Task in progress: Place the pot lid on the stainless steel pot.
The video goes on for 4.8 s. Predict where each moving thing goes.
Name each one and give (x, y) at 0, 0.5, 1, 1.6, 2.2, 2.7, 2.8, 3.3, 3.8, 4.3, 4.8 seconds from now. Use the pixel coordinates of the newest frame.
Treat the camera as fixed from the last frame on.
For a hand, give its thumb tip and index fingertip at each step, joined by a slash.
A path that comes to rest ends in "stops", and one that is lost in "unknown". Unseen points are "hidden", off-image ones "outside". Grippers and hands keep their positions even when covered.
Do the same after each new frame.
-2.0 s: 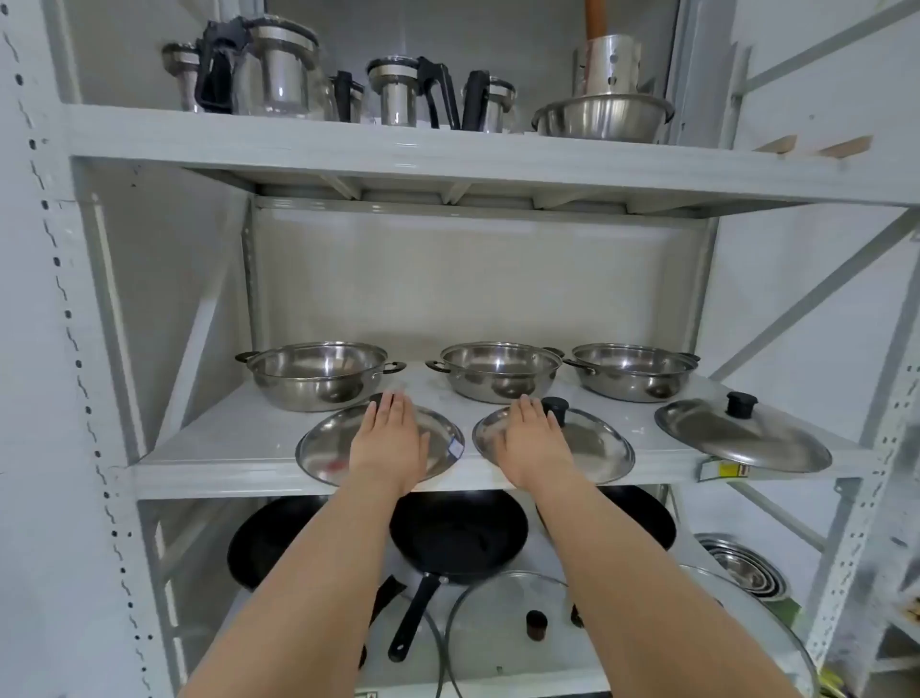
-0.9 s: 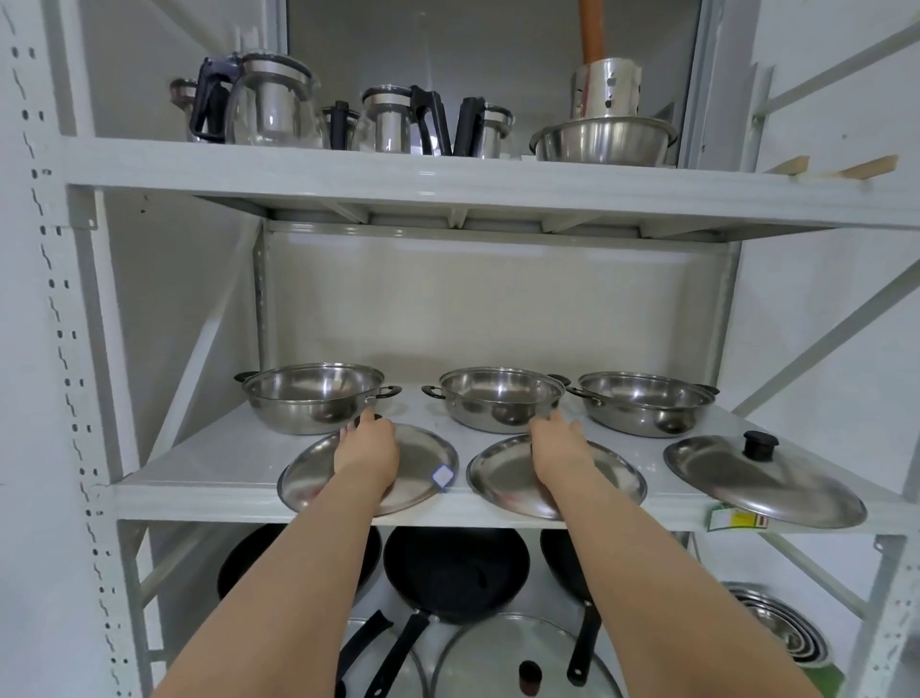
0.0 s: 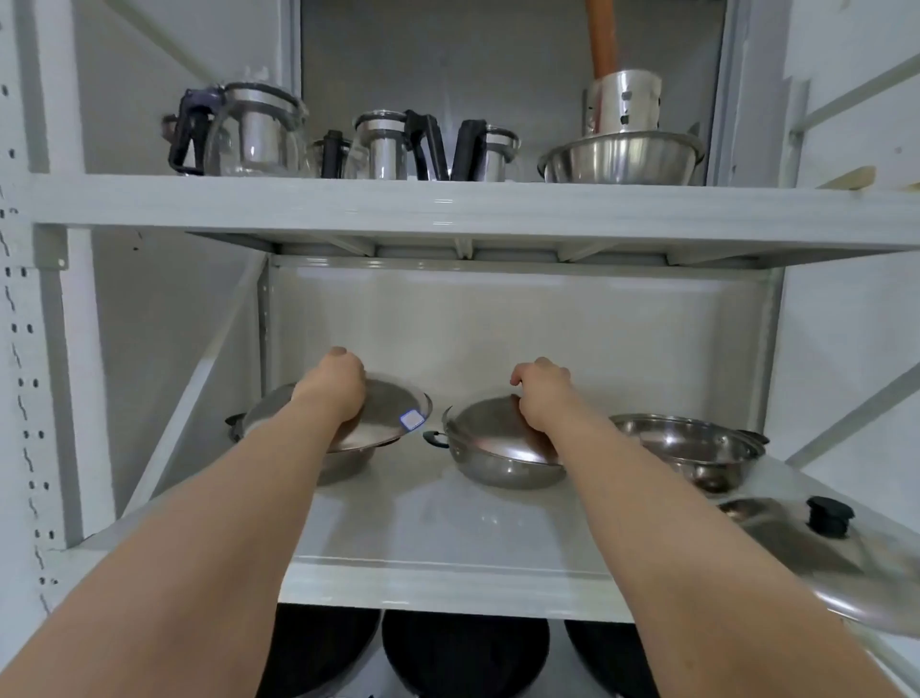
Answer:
steel lid with sticker and black knob: (338, 412) (306, 415) (311, 424) stops
steel lid with black knob: (525, 427) (522, 419) (526, 431) (514, 432) (515, 432) (515, 432) (515, 432) (517, 432) (510, 430) stops
left hand: (343, 375)/(343, 379) (321, 380)/(322, 384) (323, 394)/(325, 405) (322, 394)/(323, 400) (318, 398)/(324, 403) (321, 398)/(322, 404) (322, 398)/(323, 404) (322, 399)/(324, 402) (364, 381)/(370, 355) (546, 416)/(547, 387) (626, 452)/(630, 437)
right hand: (534, 385)/(519, 376) (521, 385)/(514, 378) (519, 400)/(511, 395) (503, 399)/(499, 393) (506, 402)/(500, 396) (505, 402)/(501, 397) (505, 402)/(501, 396) (506, 401)/(500, 396) (506, 398)/(503, 389) (586, 418)/(592, 429) (772, 476)/(766, 447)

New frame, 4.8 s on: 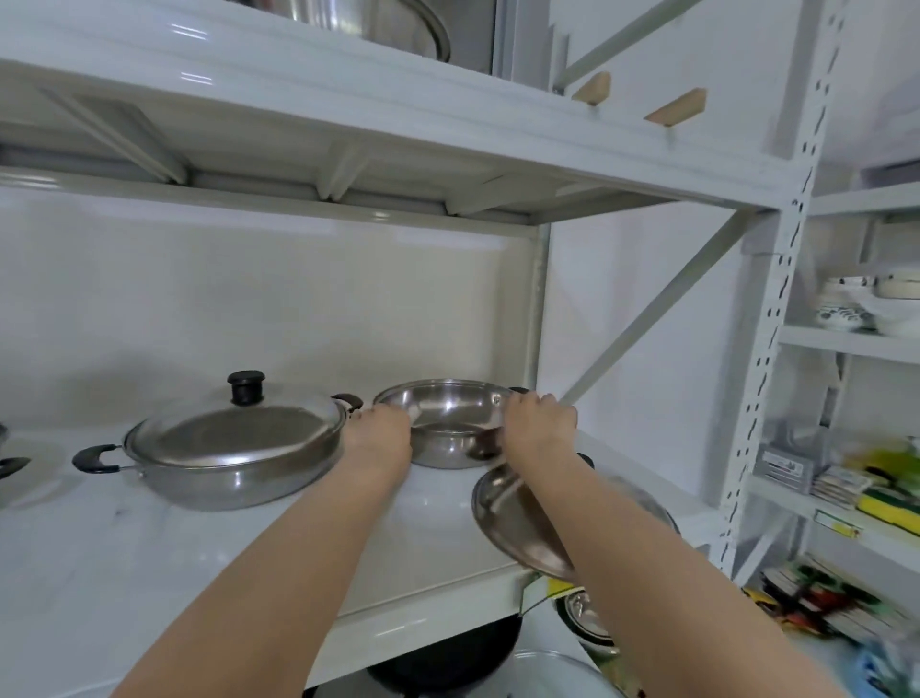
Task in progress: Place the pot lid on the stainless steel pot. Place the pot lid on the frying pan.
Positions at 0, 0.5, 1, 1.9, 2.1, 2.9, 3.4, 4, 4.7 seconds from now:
steel lid with black knob: (572, 518) (582, 507) (600, 415) (459, 396) (453, 399) (448, 409) (449, 408) (443, 391) (443, 391)
left hand: (388, 433)/(396, 413) (392, 436)/(391, 414) (384, 425)/(389, 410) (377, 423)/(371, 404) (377, 430)/(374, 408) (383, 436)/(369, 411) (381, 423)/(375, 406) (340, 443)/(344, 439) outside
right hand: (530, 437)/(526, 407) (587, 455)/(577, 447) (584, 367)/(570, 366) (455, 350)/(456, 346) (445, 363)/(447, 358) (443, 365)/(442, 357) (450, 367)/(445, 359) (364, 401)/(353, 402) outside

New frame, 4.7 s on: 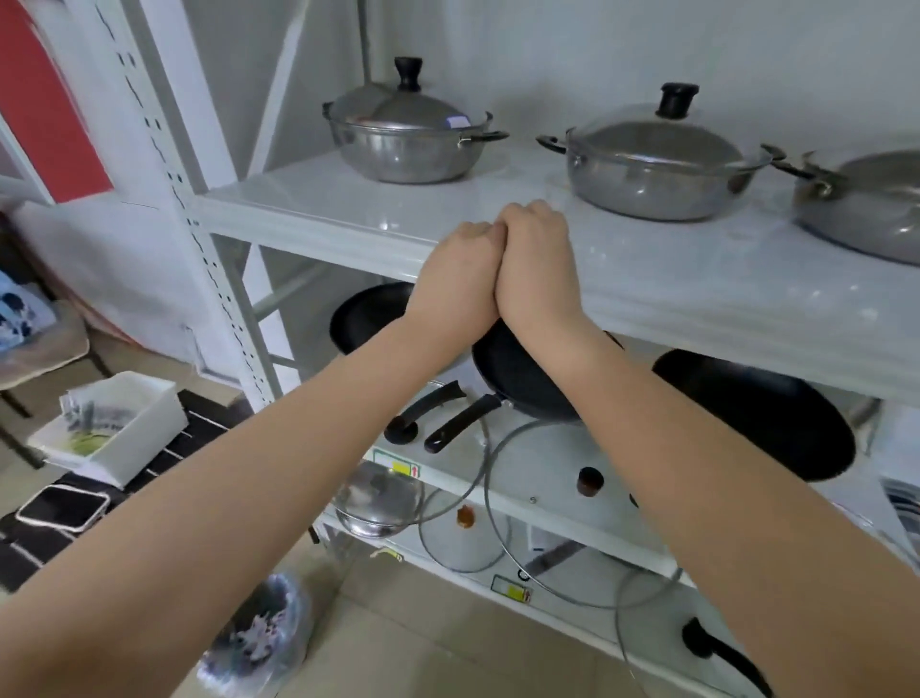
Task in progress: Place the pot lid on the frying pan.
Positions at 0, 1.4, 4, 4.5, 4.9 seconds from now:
glass lid with black fin handle: (410, 453) (392, 451) (393, 321) stops
left hand: (486, 261)/(494, 262) (315, 399)/(308, 387) (328, 384)/(332, 379) stops
right hand: (519, 228)/(501, 236) (408, 418)/(414, 409) (381, 301)/(393, 304) (388, 295)/(395, 298) (393, 297)/(398, 301)

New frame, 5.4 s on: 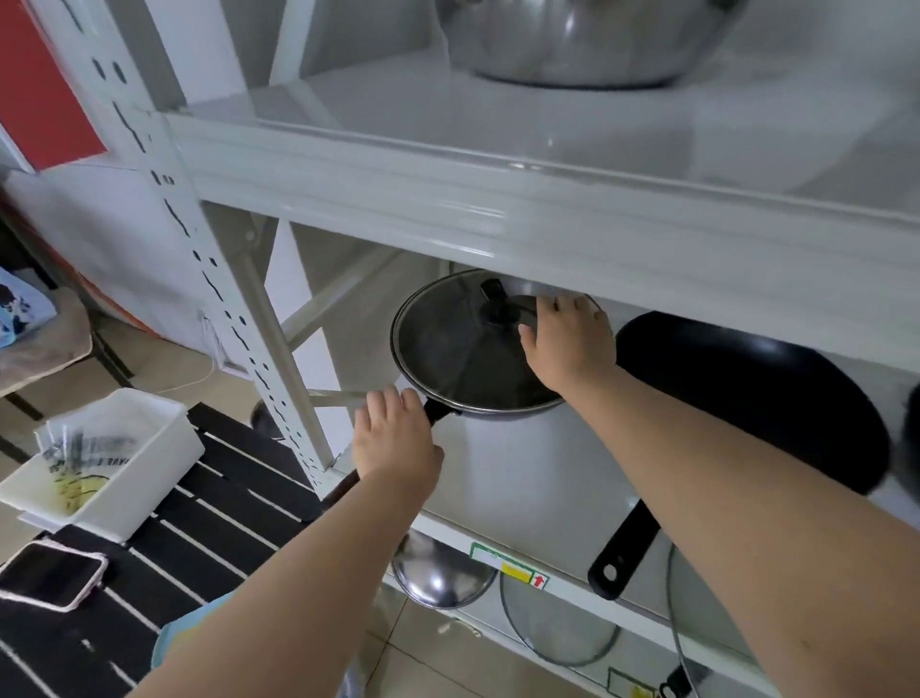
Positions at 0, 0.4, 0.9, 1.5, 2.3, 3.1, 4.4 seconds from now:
glass lid with brown wooden knob: (712, 619) (712, 619) outside outside (766, 489) (742, 407) (770, 423)
black frying pan with black handle: (755, 396) (755, 396) (750, 422) (750, 419) (740, 419) (745, 420) (767, 437)
left hand: (433, 435)/(407, 401) (647, 490)/(617, 471) (636, 517)/(646, 503) (622, 519)/(630, 492) (652, 506)/(640, 505) (639, 510)/(627, 503) outside
right hand: (526, 328)/(548, 311) (717, 459)/(741, 448) (865, 622)/(869, 608) outside (826, 422)/(840, 437) (730, 344)/(750, 346) outside

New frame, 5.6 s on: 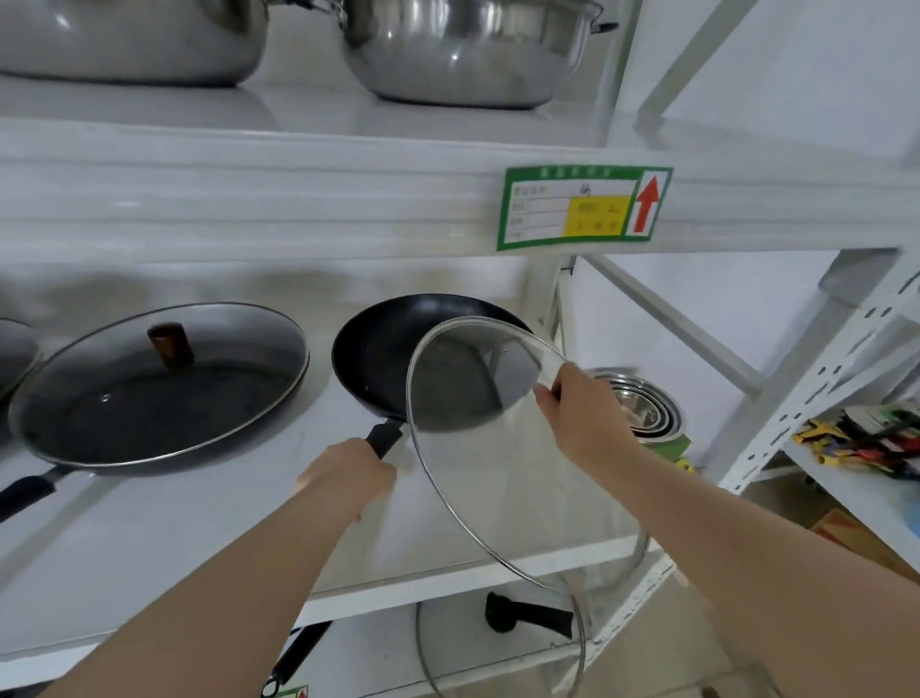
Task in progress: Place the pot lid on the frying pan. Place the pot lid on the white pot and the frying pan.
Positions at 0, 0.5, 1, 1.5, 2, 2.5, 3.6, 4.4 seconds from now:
glass lid with brown wooden knob: (529, 453) (488, 402) (461, 367) (457, 350) (417, 332) (417, 332) hidden hidden
black frying pan with black handle: (434, 360) (454, 371) (470, 380) (475, 361) (450, 332) (450, 332) hidden hidden

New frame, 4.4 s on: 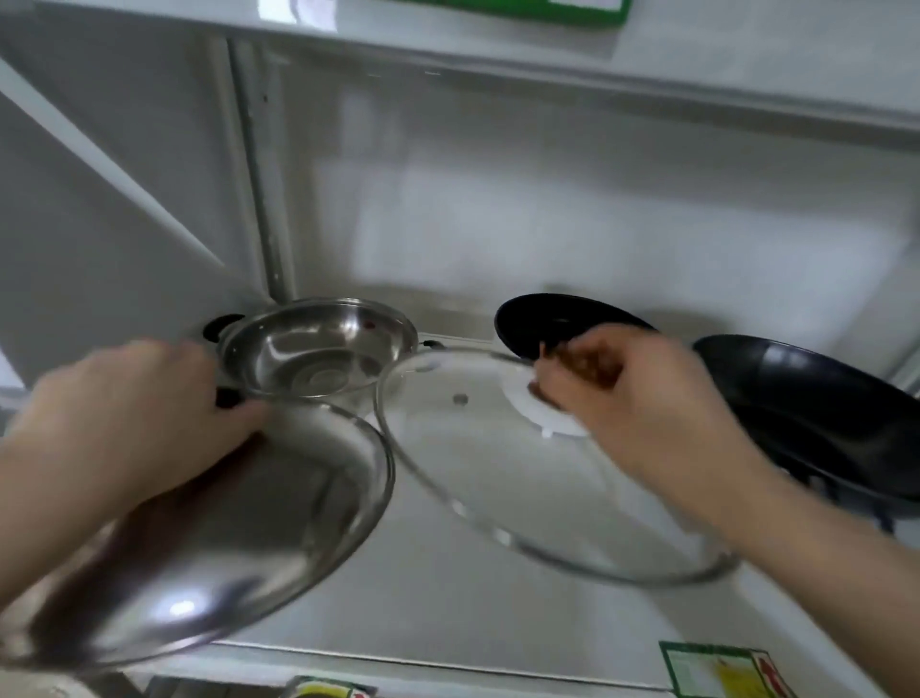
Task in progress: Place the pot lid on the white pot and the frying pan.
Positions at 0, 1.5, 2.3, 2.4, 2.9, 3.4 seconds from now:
domed steel lid with black knob: (194, 525) (323, 345) (339, 342) (339, 342) hidden hidden
glass lid with gold crown knob: (561, 463) (585, 338) stops
left hand: (277, 404)/(180, 412) (343, 294)/(329, 291) (502, 316)/(490, 292) (551, 315)/(536, 294) (847, 439)/(794, 441) (801, 511)/(785, 493)
right hand: (532, 368)/(563, 383) (583, 297)/(592, 300) (585, 306)/(596, 294) (584, 311)/(597, 287) outside outside

